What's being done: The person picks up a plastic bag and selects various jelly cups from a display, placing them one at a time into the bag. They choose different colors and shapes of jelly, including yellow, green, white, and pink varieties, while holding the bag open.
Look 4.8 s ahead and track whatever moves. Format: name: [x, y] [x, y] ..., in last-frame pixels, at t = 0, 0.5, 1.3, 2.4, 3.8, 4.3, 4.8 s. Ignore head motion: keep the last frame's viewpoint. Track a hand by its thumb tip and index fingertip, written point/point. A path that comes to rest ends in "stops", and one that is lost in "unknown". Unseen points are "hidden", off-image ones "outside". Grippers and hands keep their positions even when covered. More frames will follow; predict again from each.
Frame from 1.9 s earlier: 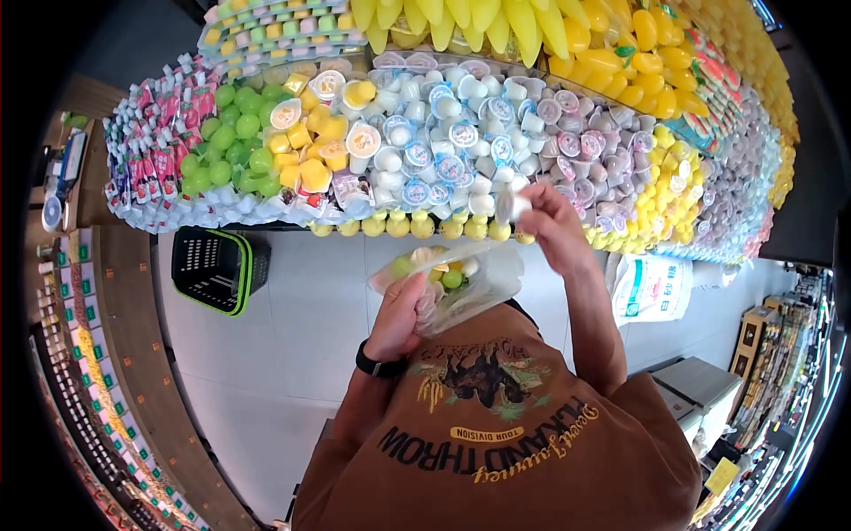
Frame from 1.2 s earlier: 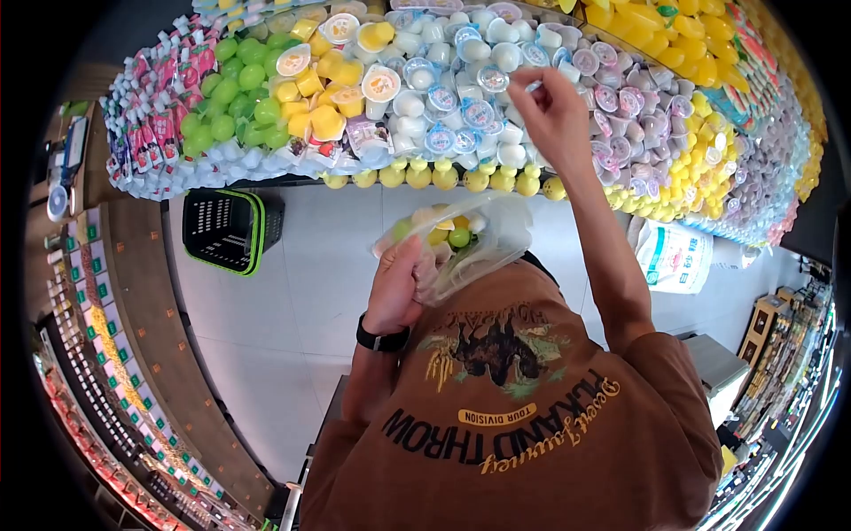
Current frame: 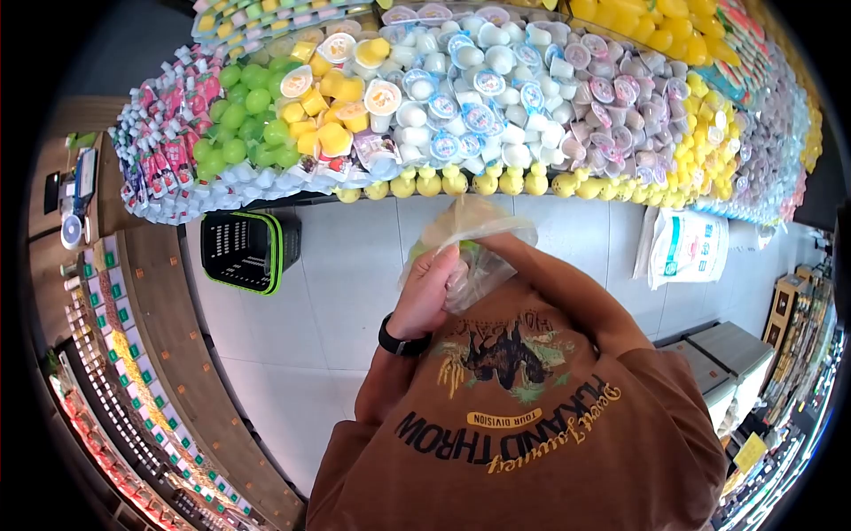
clear plastic bag: [468, 250] [449, 257] [383, 267] [455, 254] [422, 249] [367, 277] [393, 264]
yellow jelly cup: hidden [467, 238] [341, 68] stops
round green jelly: hidden hidden hidden hidden [418, 189] [233, 133] hidden
left hand: [451, 247]/[458, 267] [425, 243]/[443, 250] [364, 266]/[375, 278] [424, 239]/[444, 246] [396, 244]/[400, 265] [352, 277]/[362, 292] [363, 269]/[378, 261]
right hand: [445, 229]/[454, 225] [465, 233]/[463, 226] [344, 69]/[335, 59] [456, 245]/[450, 242] [422, 199]/[412, 176] [251, 131]/[226, 134] [374, 219]/[367, 220]

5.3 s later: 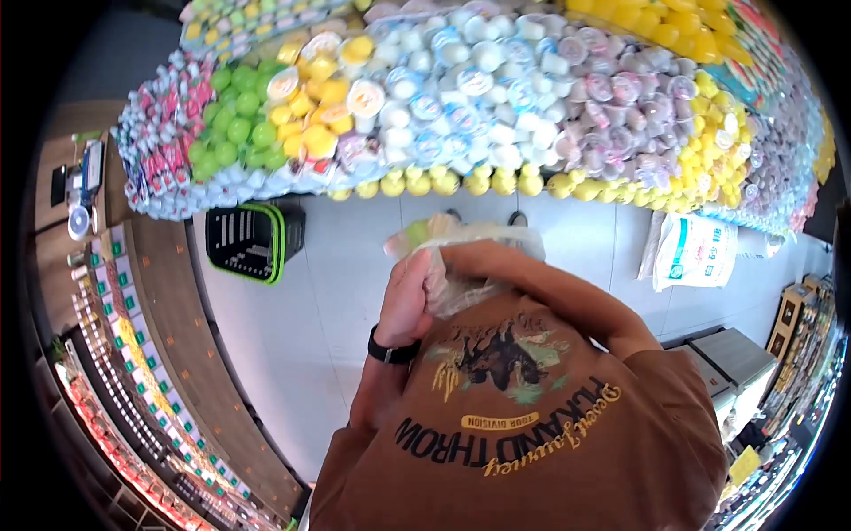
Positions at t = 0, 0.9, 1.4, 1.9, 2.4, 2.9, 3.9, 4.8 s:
clear plastic bag: [465, 259] [558, 254] [550, 247] [544, 256] [515, 258] [481, 250] [449, 251] [440, 243]
purple jelly cup: hidden [664, 163] [644, 129] hidden hidden hidden hidden hidden
banana-shaped jelly: hidden hidden hidden hidden hidden [476, 234] outside hidden
left hand: [420, 250]/[437, 258] [511, 237]/[530, 232] [505, 238]/[523, 234] [506, 236]/[525, 229] [479, 240]/[500, 235] [443, 231]/[437, 260] [418, 245]/[429, 259] [410, 235]/[408, 259]
right hand: [436, 255]/[437, 257] [658, 165]/[670, 161] [641, 140]/[653, 136] [606, 244]/[604, 239] [490, 244]/[485, 227] [482, 251]/[471, 219] unknown

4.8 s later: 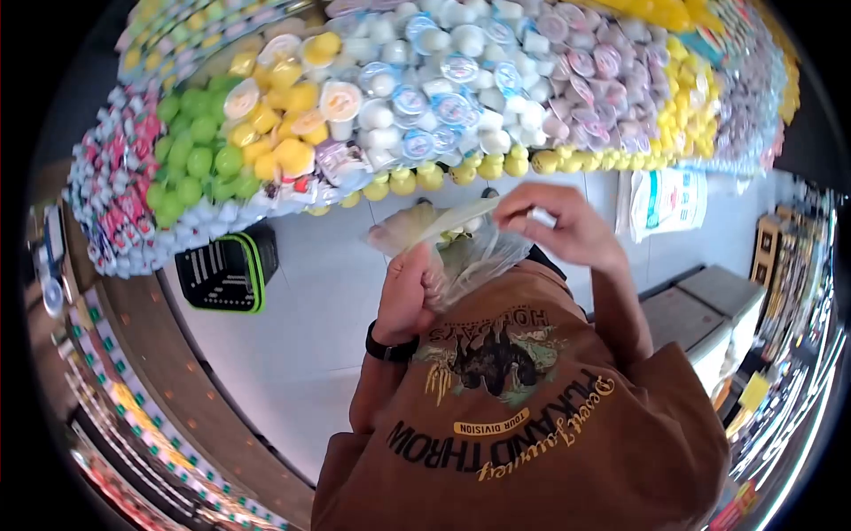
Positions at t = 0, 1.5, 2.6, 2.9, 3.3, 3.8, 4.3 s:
clear plastic bag: [455, 247] [666, 315] [588, 287] [477, 284] [403, 288] [430, 269] [490, 273]
yellow jelly cup: hidden [639, 298] [587, 213] [369, 118] [289, 103] [298, 98] [298, 98]
left hand: [421, 244]/[426, 270] [667, 296]/[669, 299] [579, 269]/[589, 281] [492, 275]/[507, 281] [403, 274]/[410, 294] [402, 260]/[407, 281] [451, 264]/[474, 254]
right hand: [512, 225]/[503, 216] [660, 313]/[651, 295] [617, 245]/[608, 211] [362, 152]/[355, 118] [276, 135]/[259, 116] [436, 206]/[430, 194] [501, 254]/[490, 250]

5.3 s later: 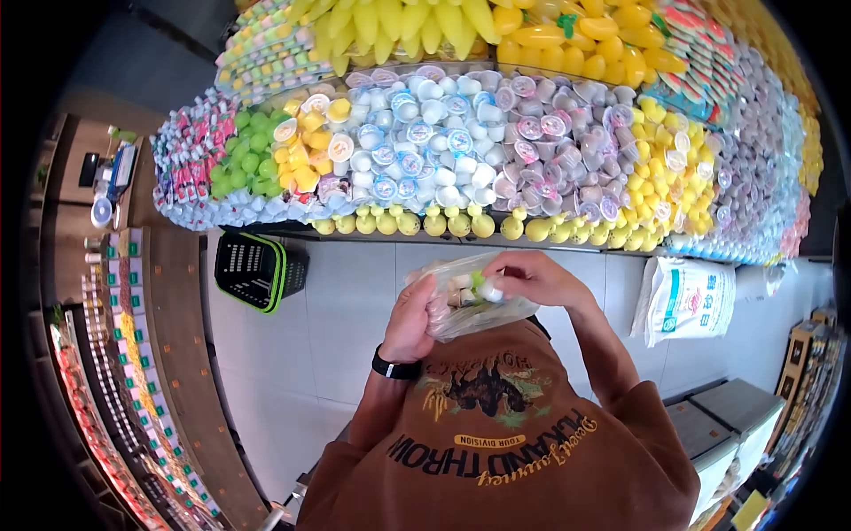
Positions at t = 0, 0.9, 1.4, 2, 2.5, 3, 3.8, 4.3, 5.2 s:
clear plastic bag: [472, 295] [358, 285] [351, 288] [367, 291] [358, 291] [309, 283] [275, 277] [301, 270] [326, 279]
white jelly cup: [491, 289] [371, 130] hidden hidden hidden hidden hidden hidden hidden
round green jelly: hidden hidden [356, 269] [380, 280] [395, 286] [301, 237] hidden hidden hidden
mango-shaped jelly: hidden hidden [367, 272] hidden hidden [306, 278] [271, 273] [313, 253] hidden
left hand: [432, 277]/[450, 267] [340, 272]/[337, 294] [319, 272]/[341, 262] [335, 279]/[353, 279] [330, 276]/[345, 273] [295, 270]/[297, 284] [267, 269]/[270, 281] [280, 258]/[295, 257] [300, 265]/[314, 265]
right hand: [498, 285]/[490, 280] [384, 138]/[372, 121] [375, 301]/[369, 295] [368, 274]/[366, 275] [401, 274]/[402, 273] [314, 227]/[314, 226] [273, 125]/[274, 118] [341, 277]/[335, 274] [360, 293]/[353, 272]

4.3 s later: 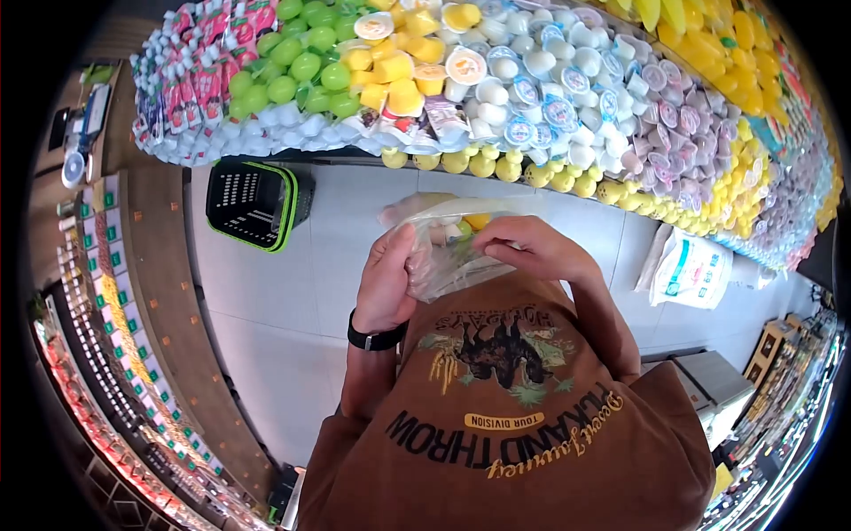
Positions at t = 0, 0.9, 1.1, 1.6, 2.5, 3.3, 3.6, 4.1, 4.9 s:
clear plastic bag: [452, 244] [498, 260] [490, 255] [496, 257] [488, 258] [490, 251] [509, 252] [528, 253] [530, 252]
white jelly cup: hidden hidden [512, 246] [603, 36] hidden hidden hidden hidden hidden
mango-shaped jelly: [476, 222] hidden hidden [496, 239] hidden [499, 238] [590, 206] hidden outside
left hand: [409, 223]/[439, 223] [453, 237]/[478, 239] [449, 232]/[473, 238] [443, 236]/[464, 241] [449, 235]/[468, 246] [442, 242]/[467, 242] [462, 232]/[484, 237] [473, 224]/[479, 248] [470, 238]/[474, 261]
right hand: [491, 250]/[479, 244] [486, 261]/[472, 232] [516, 265]/[502, 239] [591, 48]/[603, 24] [473, 230]/[456, 228] [520, 230]/[520, 230] [628, 191]/[625, 191] unknown

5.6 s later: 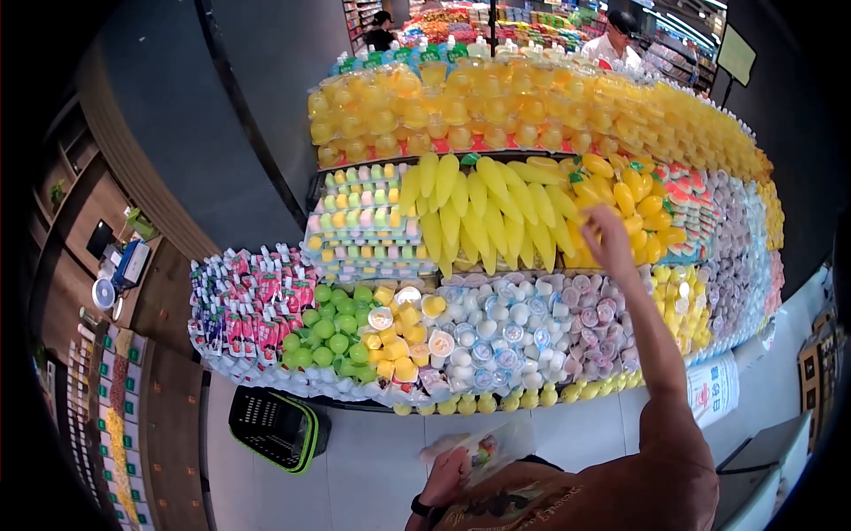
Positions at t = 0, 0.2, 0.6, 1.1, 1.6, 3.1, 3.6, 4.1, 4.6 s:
clear plastic bag: [487, 449] [488, 451] [539, 475] [630, 491] [676, 487] [698, 412] [660, 426] [595, 444] [566, 452]
white jelly cup with blue lid: hidden hidden hidden hidden hidden [682, 422] [680, 410] [540, 329] [497, 312]
left hand: [463, 449]/[463, 465] [474, 449]/[466, 467] [523, 455]/[516, 471] [618, 475]/[625, 473] [666, 471]/[668, 480] [685, 405]/[689, 404] [645, 423]/[655, 424] [584, 442]/[593, 442] [555, 447]/[563, 452]
right hand: [585, 230]/[584, 216] [544, 403]/[543, 394] [568, 463]/[567, 458] [611, 499]/[608, 489] [660, 501]/[665, 481] [688, 424]/[676, 413] [684, 413]/[674, 405] [541, 340]/[544, 324] [498, 321]/[492, 308]

